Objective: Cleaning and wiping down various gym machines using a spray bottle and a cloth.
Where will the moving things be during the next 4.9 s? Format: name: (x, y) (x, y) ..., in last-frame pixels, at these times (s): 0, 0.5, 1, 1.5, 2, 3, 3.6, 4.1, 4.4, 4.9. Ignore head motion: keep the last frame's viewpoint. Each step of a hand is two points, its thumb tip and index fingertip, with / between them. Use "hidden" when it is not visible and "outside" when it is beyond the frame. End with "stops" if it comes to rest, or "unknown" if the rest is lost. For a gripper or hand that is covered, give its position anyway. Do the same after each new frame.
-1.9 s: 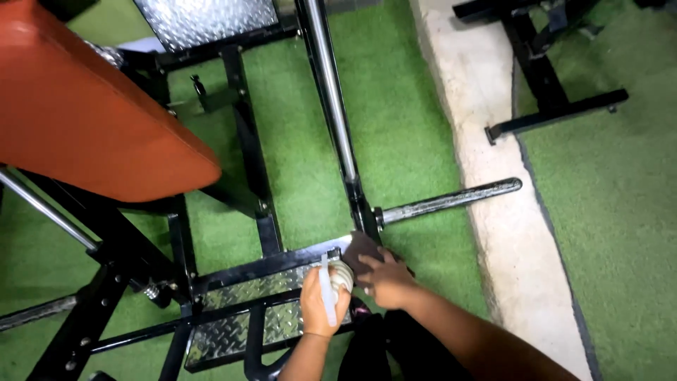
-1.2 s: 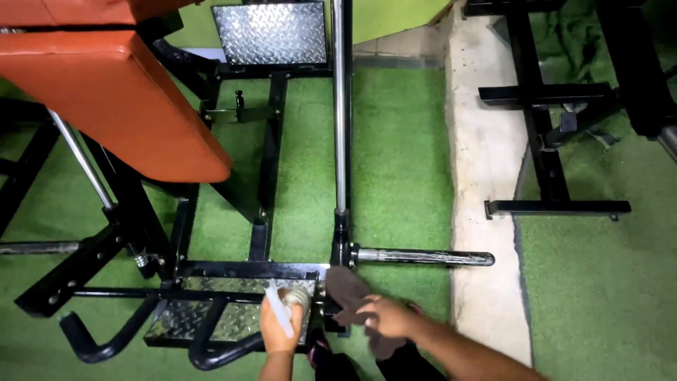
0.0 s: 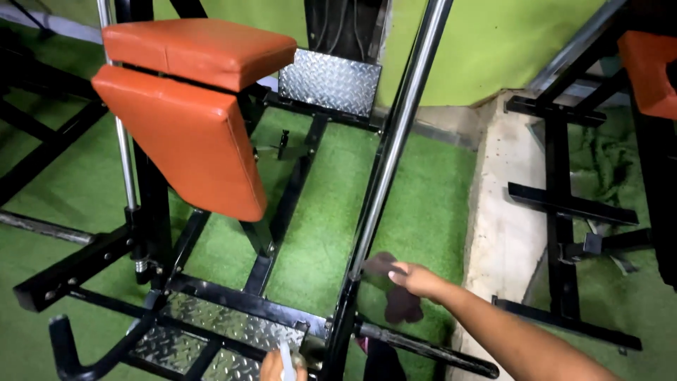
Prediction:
white spray bottle: (293, 362) (296, 354) (317, 325) (384, 247) (406, 216) (400, 224) (391, 282) (376, 336) (360, 365) (366, 342)
dark brown cloth: (396, 289) (392, 263) (401, 241) (426, 166) outside outside (391, 161) (379, 197) (364, 238) (365, 244)
right hand: (391, 277)/(389, 273) (389, 241)/(386, 245) (405, 219)/(400, 223) (446, 143)/(435, 146) (479, 17)/outside (432, 0)/outside (398, 203)/(381, 178) (384, 221)/(370, 217) (366, 267)/(354, 261) (363, 255)/(364, 242)

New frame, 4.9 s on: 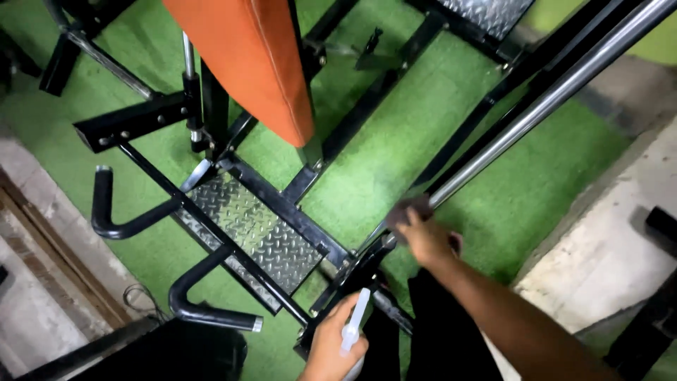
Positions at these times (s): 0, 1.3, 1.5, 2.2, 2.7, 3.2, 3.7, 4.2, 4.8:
white spray bottle: (354, 334) (570, 195) (568, 201) (623, 120) outside outside outside outside outside
dark brown cloth: (408, 214) outside outside outside (656, 41) outside hidden hidden hidden
left hand: (358, 340)/(358, 294) (579, 198)/(581, 136) (581, 208)/(573, 150) (631, 121)/(649, 45) outside outside outside outside outside
right hand: (400, 226)/(409, 210) outside outside outside (660, 78)/(659, 31) outside unknown

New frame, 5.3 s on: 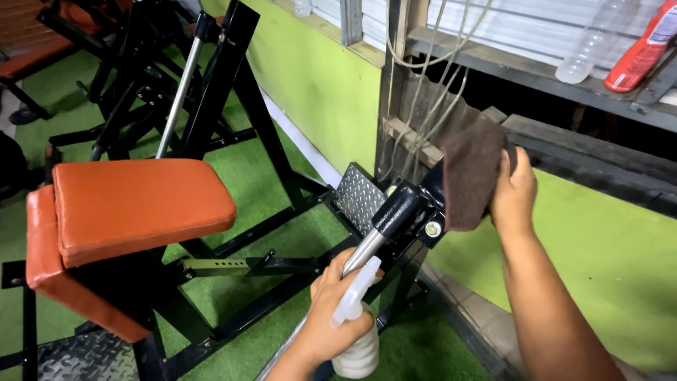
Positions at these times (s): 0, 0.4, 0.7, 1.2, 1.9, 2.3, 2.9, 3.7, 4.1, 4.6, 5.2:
white spray bottle: (355, 326) (350, 328) (347, 334) (329, 344) (338, 346) (345, 345) (356, 345) (359, 344) (335, 380) outside outside
dark brown cloth: (473, 173) (523, 174) (414, 203) (487, 233) (429, 260) (403, 280) (432, 271) (424, 286) (427, 276) (361, 294) (309, 356)
left hand: (367, 322)/(376, 276) (363, 323)/(372, 276) (357, 333)/(372, 284) (335, 338)/(350, 278) (345, 344)/(362, 302) (350, 342)/(366, 300) (363, 333)/(373, 292) (372, 337)/(375, 288) (337, 365)/(342, 308) outside outside
right hand: (500, 151)/(501, 149) (585, 177)/(589, 162) (394, 233)/(402, 179) (452, 263)/(456, 236) (388, 285)/(387, 262) (377, 317)/(370, 299) (428, 290)/(428, 272) (424, 300)/(423, 282) (422, 337)/(409, 292) (350, 320)/(329, 307) outside/(275, 374)

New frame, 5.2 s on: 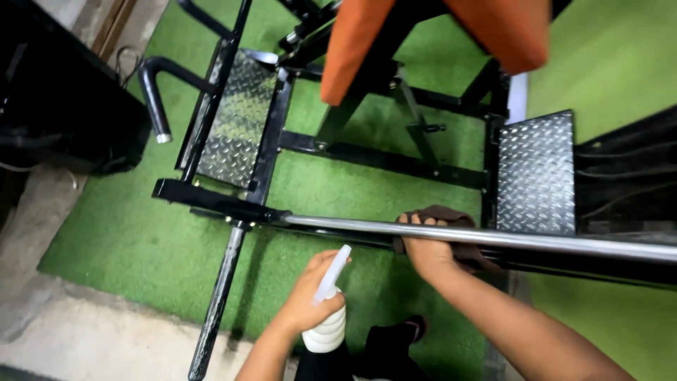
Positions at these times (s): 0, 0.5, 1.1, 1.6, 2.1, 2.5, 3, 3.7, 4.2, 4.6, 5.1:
white spray bottle: (326, 309) (280, 309) (259, 324) (238, 331) (233, 362) outside outside (204, 359) (230, 322) (223, 313) (190, 313)
dark brown cloth: (446, 231) (374, 230) (327, 225) (311, 219) (243, 235) (200, 305) (206, 293) (356, 219) (340, 218) (321, 217) (314, 214)
left hand: (339, 298)/(347, 261) (289, 301)/(286, 263) (270, 325)/(261, 293) (247, 327)/(230, 299) (237, 358)/(231, 348) outside/(194, 376) outside (206, 349)/(186, 323) (231, 310)/(217, 281) (225, 300)/(211, 271) (197, 300)/(180, 270)
right hand: (411, 236)/(405, 216) (348, 234)/(343, 217) (307, 230)/(305, 216) (295, 221)/(299, 213) (249, 255)/(237, 229) (205, 338)/(185, 331) (216, 299)/(194, 305) (339, 231)/(341, 211) (341, 220)/(341, 217) (323, 223)/(323, 218) (305, 215)/(307, 200)

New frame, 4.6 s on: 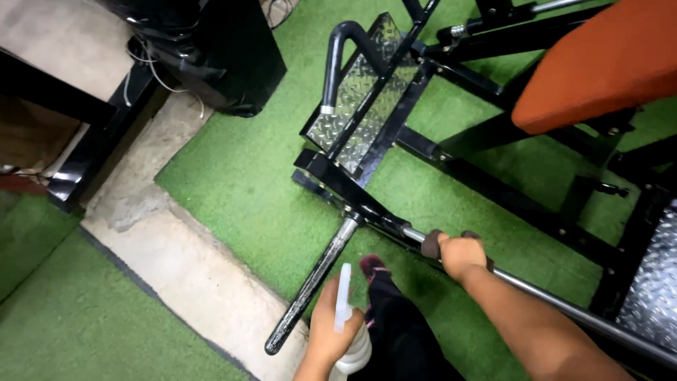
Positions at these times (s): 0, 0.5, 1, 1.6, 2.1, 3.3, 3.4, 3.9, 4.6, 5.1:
white spray bottle: (349, 325) (320, 312) (307, 300) (302, 292) (306, 296) (311, 305) (311, 304) (309, 295) (314, 283) (315, 286)
dark brown cloth: (446, 246) (442, 241) (318, 160) (319, 152) (367, 198) (322, 196) (323, 202) (340, 163) (358, 178) (346, 179)
left hand: (355, 311)/(346, 274) (327, 299)/(317, 261) (313, 289)/(298, 255) (308, 279)/(295, 247) (312, 283)/(300, 251) (316, 294)/(303, 261) (315, 292)/(303, 260) (314, 285)/(304, 252) (319, 276)/(310, 243) (321, 278)/(312, 246)
right hand: (447, 252)/(447, 247) (432, 238)/(437, 222) (313, 190)/(303, 151) (299, 167)/(297, 163) (361, 205)/(358, 183) (341, 181)/(327, 183) (340, 182)/(328, 188) (339, 185)/(349, 168) (353, 196)/(366, 185) (340, 199)/(348, 181)

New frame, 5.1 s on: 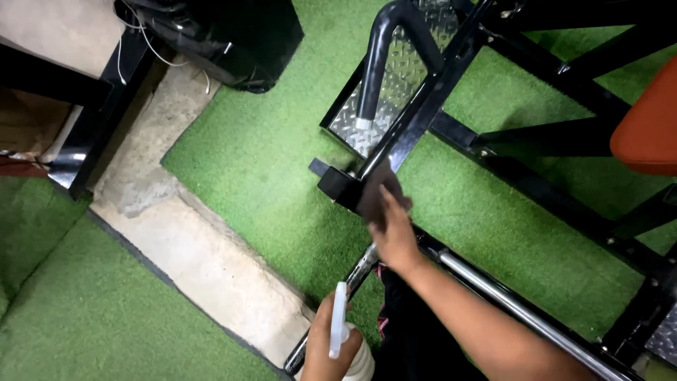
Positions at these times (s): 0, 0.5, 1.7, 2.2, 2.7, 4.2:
white spray bottle: (347, 341) (347, 356) outside outside outside outside
dark brown cloth: (381, 194) (418, 230) (522, 313) outside hidden hidden
left hand: (353, 331)/(342, 286) (355, 345)/(344, 299) outside/(398, 333) outside outside unknown
right hand: (372, 219)/(383, 196) (424, 241)/(428, 219) (521, 318)/(525, 302) outside unknown

